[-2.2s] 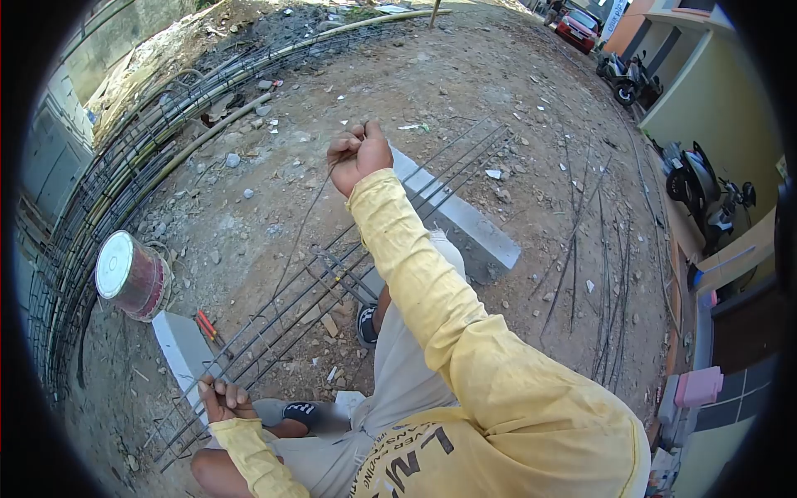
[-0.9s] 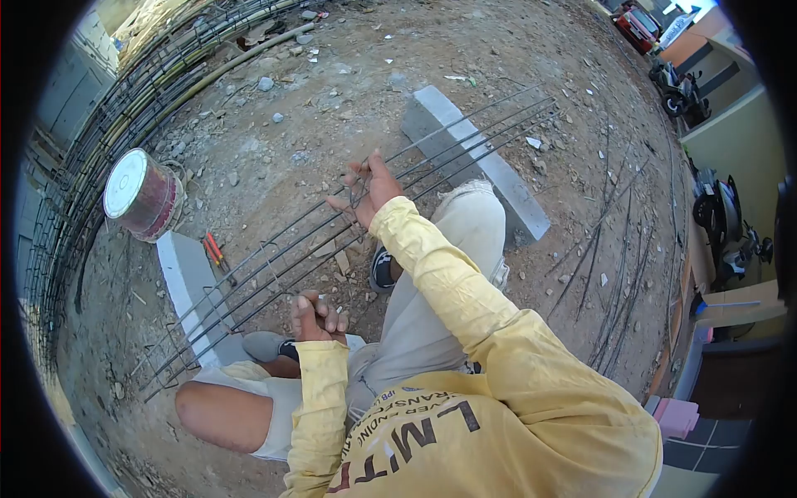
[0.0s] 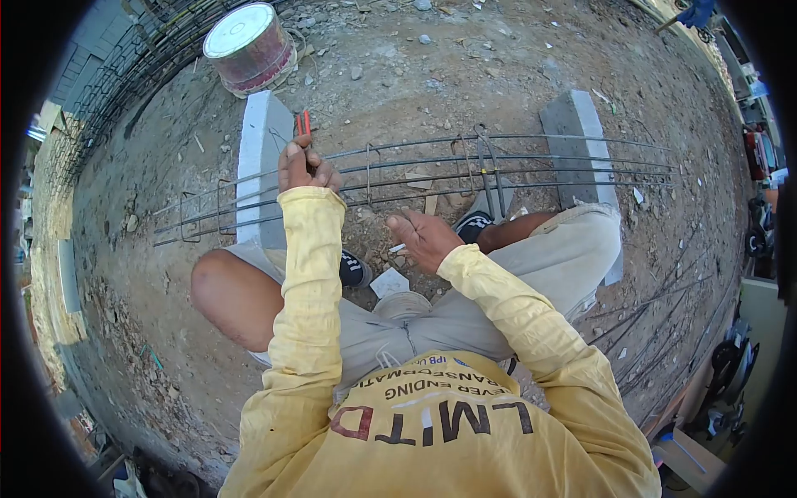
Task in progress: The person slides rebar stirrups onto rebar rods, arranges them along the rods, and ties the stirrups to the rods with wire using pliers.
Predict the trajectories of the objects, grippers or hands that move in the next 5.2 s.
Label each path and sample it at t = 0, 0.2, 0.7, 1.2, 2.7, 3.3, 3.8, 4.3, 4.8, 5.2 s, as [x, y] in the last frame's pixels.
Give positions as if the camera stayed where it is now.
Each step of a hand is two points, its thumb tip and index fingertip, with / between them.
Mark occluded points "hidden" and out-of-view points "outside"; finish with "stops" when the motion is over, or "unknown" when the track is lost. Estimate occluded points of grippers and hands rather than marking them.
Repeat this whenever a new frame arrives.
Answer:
thin tie wire: [352, 199] [363, 208] [384, 181] [389, 171] [372, 152] [372, 153] [361, 148] stops
left hand: [291, 148]/[306, 139] [317, 156]/[330, 152] [360, 155]/[361, 157] [371, 145]/[369, 147] [358, 159]/[368, 151] [369, 148]/[368, 145] [355, 142]/[356, 139] [353, 164]/[357, 152] [355, 167]/[346, 158] [361, 162]/[345, 162]
right hand: [390, 227]/[399, 229] [391, 231]/[399, 209] [412, 205]/[412, 206] [408, 197]/[410, 198] [371, 158]/[378, 160] [359, 157]/[377, 157] stops

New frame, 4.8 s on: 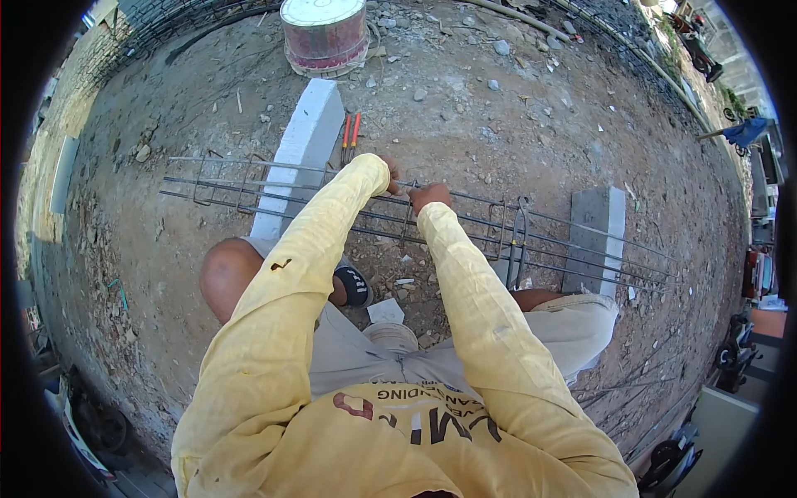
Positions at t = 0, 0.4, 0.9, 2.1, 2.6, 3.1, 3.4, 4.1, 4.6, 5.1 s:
thin tie wire: [408, 186] [409, 187] [411, 184] [421, 169] [427, 174] [448, 174] [454, 190] stops
dark steel pincer pliers: [517, 238] [517, 238] [517, 238] [517, 238] [517, 238] [517, 238] [518, 243] [563, 206] [468, 162] [426, 155]
left hand: [397, 197]/[389, 182] [405, 194]/[388, 187] [407, 189]/[407, 178] [408, 185]/[409, 179] [409, 182]/[410, 178] [412, 182]/[413, 175] [413, 186]/[411, 176] [405, 189]/[415, 179] stops
right hand: [409, 193]/[422, 196] [408, 191]/[421, 198] [408, 189]/[420, 195] [417, 162]/[424, 153] [430, 176]/[437, 170] [464, 145]/[470, 147] [511, 248]/[527, 246] [555, 219]/[559, 214] [505, 186]/[493, 170] [462, 150]/[451, 154]

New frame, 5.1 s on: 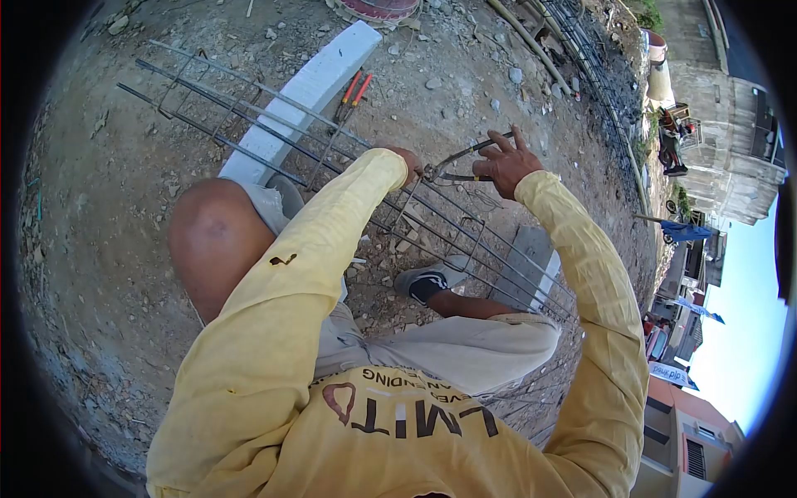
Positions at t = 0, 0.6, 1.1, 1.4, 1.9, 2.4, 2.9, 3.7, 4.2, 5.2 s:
thin tie wire: [446, 183] [437, 184] [435, 162] [434, 155] [435, 175] [428, 179] [430, 183] hidden hidden [426, 182]
dark steel pincer pliers: [463, 163] [458, 170] [458, 196] [457, 190] [458, 189] [459, 171] [458, 175] [453, 188] [451, 200] [464, 183]
right hand: [494, 173]/[479, 170] [486, 170]/[494, 164] [472, 224]/[484, 207] [473, 202]/[490, 191] [473, 204]/[495, 206] [486, 179]/[488, 152] [477, 176]/[501, 169] [490, 210]/[495, 178] [484, 207]/[499, 206] [483, 199]/[503, 186]

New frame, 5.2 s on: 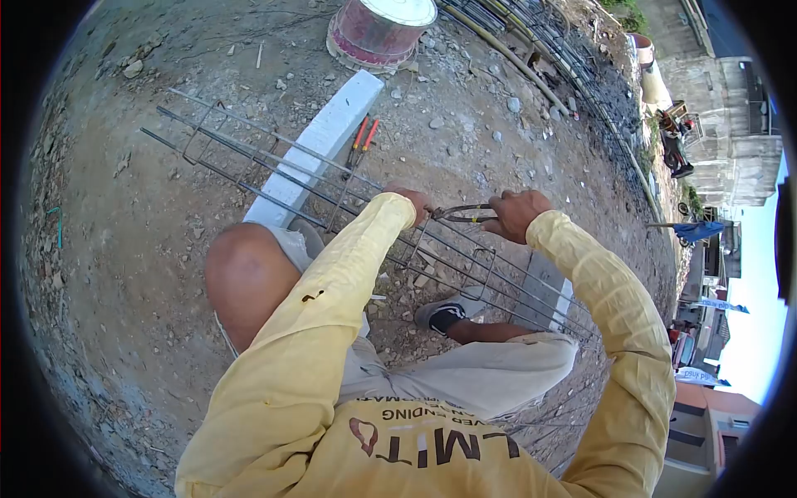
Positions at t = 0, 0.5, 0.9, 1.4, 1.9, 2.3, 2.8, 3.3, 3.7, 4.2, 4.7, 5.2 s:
thin tie wire: [436, 218] hidden hidden hidden hidden hidden [445, 226] [467, 233] [466, 229] [481, 237] [478, 255] [466, 251]
left hand: [415, 214]/[425, 211] [416, 215]/[421, 210] [450, 214]/[449, 208] [454, 219]/[454, 237] [460, 223]/[454, 226] [464, 229]/[456, 226] [468, 234]/[452, 225] [476, 242]/[456, 228] [463, 245]/[455, 220] [476, 242]/[466, 240] [451, 228]/[457, 231] [447, 214]/[465, 221]
right hand: [487, 228]/[506, 213] [484, 212]/[506, 208] [484, 211]/[506, 207] [483, 212]/[505, 207] [480, 211]/[503, 205] [481, 210]/[503, 209] [481, 211]/[502, 210] [479, 210]/[501, 211] [478, 211]/[496, 210] [472, 208]/[494, 207] [483, 213]/[498, 213] [490, 249]/[502, 243]

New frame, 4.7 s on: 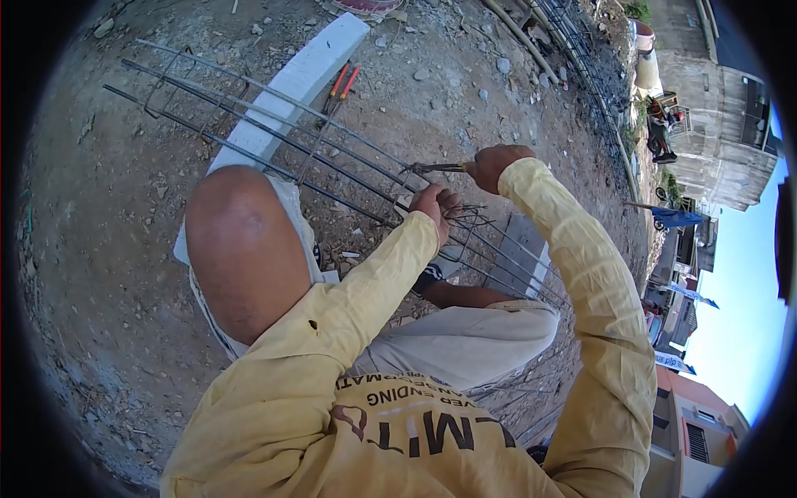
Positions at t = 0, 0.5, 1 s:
thin tie wire: [463, 215] [450, 210] [454, 199]
left hand: [434, 184]/[441, 188] [431, 168]/[451, 178] [428, 163]/[456, 175]
right hand: [473, 171]/[489, 172] [478, 210]/[490, 204] [478, 194]/[491, 173]

